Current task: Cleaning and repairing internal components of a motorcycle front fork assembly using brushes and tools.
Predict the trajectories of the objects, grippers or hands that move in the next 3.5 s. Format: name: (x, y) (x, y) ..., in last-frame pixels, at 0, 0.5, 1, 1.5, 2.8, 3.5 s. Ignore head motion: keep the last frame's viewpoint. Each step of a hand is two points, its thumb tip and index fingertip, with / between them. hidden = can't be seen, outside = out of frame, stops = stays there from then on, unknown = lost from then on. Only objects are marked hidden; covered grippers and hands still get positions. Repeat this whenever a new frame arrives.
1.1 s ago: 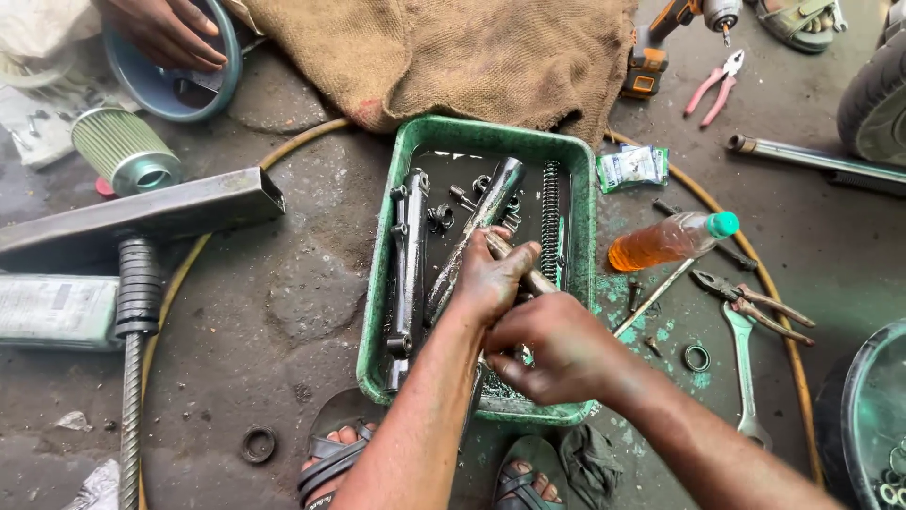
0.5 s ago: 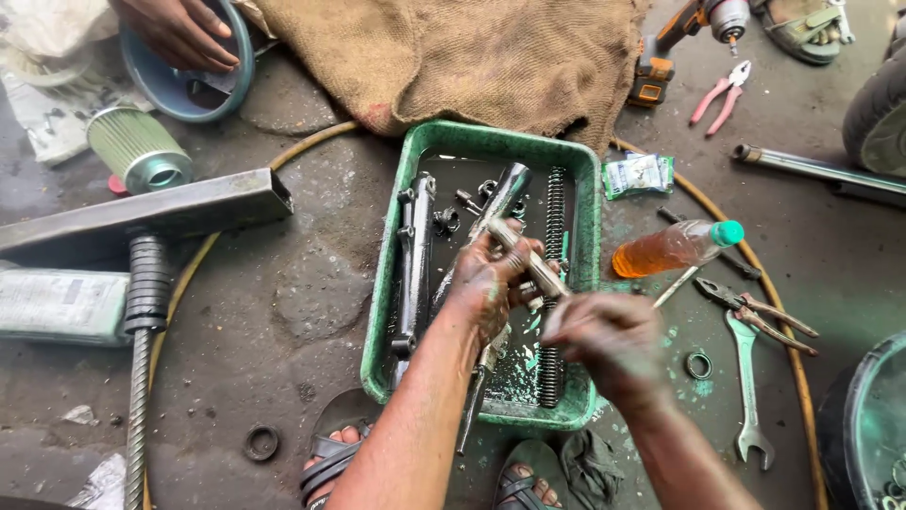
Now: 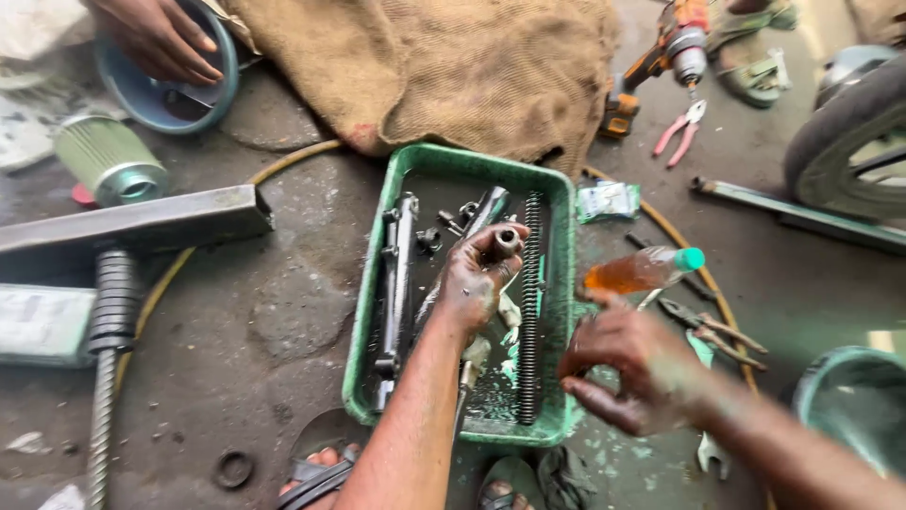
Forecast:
short metal cylindrical fork part: (503, 244) (552, 264) (551, 248) (536, 246) (496, 267) (495, 261)
green-handled screwdriver: hidden hidden hidden hidden (511, 320) (639, 269)
left hand: (522, 262)/(526, 233) (543, 279)/(560, 252) (543, 257)/(561, 234) (532, 256)/(553, 231) (490, 256)/(485, 226) (478, 227)/(481, 229)
right hand: (570, 383)/(566, 383) (583, 349)/(585, 341) (602, 203)/(584, 210) (579, 253)/(570, 236) (531, 321)/(514, 300) (609, 270)/(622, 255)

